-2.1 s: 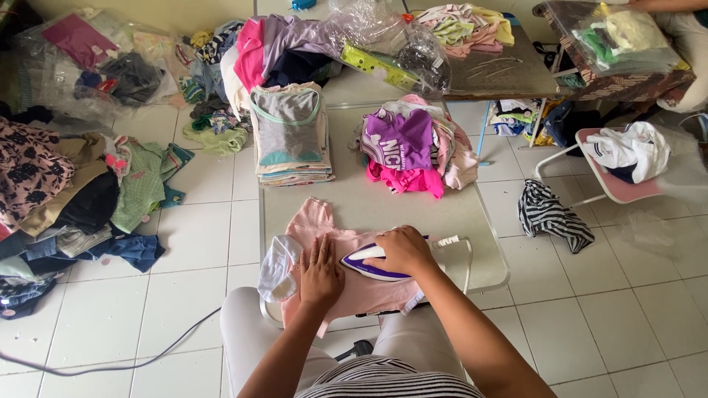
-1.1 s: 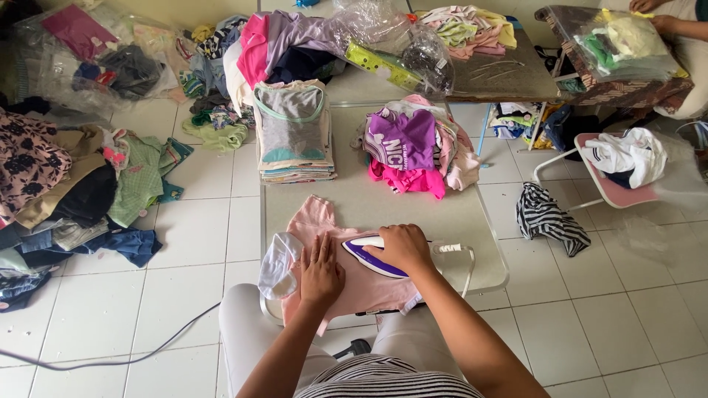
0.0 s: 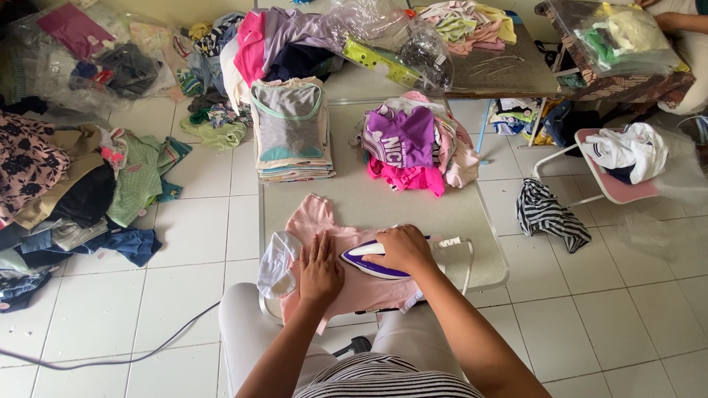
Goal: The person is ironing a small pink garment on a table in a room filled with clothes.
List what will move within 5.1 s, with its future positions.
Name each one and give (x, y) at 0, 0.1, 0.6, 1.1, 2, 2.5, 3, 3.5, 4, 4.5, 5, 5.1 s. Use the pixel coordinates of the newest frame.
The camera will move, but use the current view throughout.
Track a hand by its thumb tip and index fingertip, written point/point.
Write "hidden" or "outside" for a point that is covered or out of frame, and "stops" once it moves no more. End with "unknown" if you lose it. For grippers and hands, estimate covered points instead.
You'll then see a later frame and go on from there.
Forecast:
right hand: (366, 257)/(384, 246) (367, 252)/(386, 244) (366, 258)/(383, 248) (367, 257)/(384, 247) (367, 256)/(385, 246) (368, 257)/(385, 247) (368, 250)/(385, 242) (367, 243)/(385, 239) (367, 247)/(386, 241) (367, 252)/(385, 242) stops

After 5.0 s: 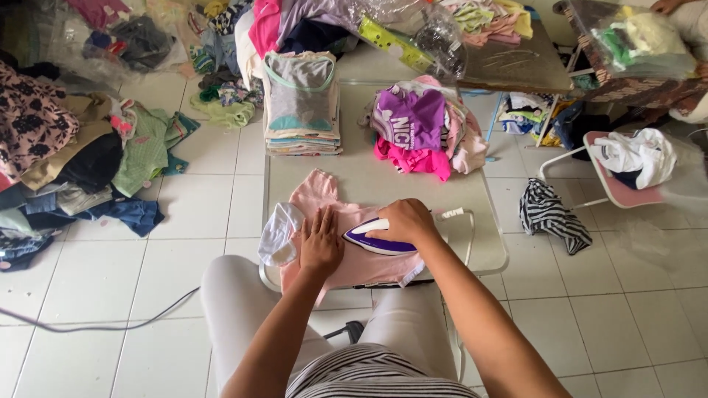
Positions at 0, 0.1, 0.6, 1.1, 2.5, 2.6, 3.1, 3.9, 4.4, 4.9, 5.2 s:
purple and white iron: (387, 233) (388, 233) (389, 235) (389, 231) (388, 230) (388, 233) (391, 236) (395, 243) stops

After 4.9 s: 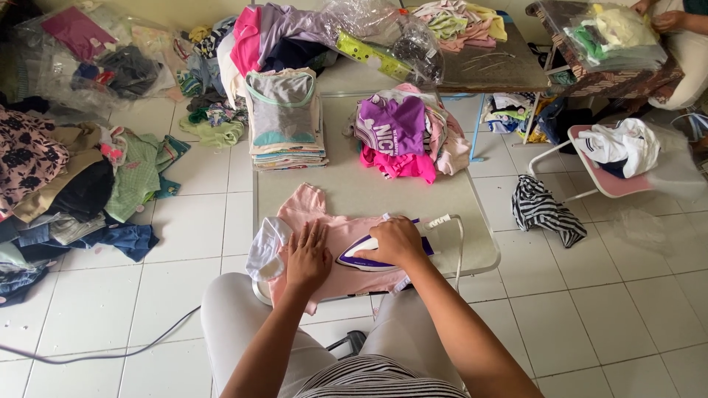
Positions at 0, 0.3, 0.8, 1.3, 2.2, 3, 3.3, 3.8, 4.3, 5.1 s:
purple and white iron: (386, 250) (383, 248) (383, 247) (384, 246) (369, 244) (371, 251) (375, 247) (379, 244) (384, 243) (384, 248)
right hand: (358, 251)/(378, 243) (356, 243)/(377, 238) (356, 239)/(379, 234) (357, 241)/(378, 233) (344, 237)/(364, 232) (343, 244)/(359, 235) (350, 236)/(370, 230) (355, 230)/(375, 225) (362, 231)/(382, 227) (358, 242)/(379, 234)

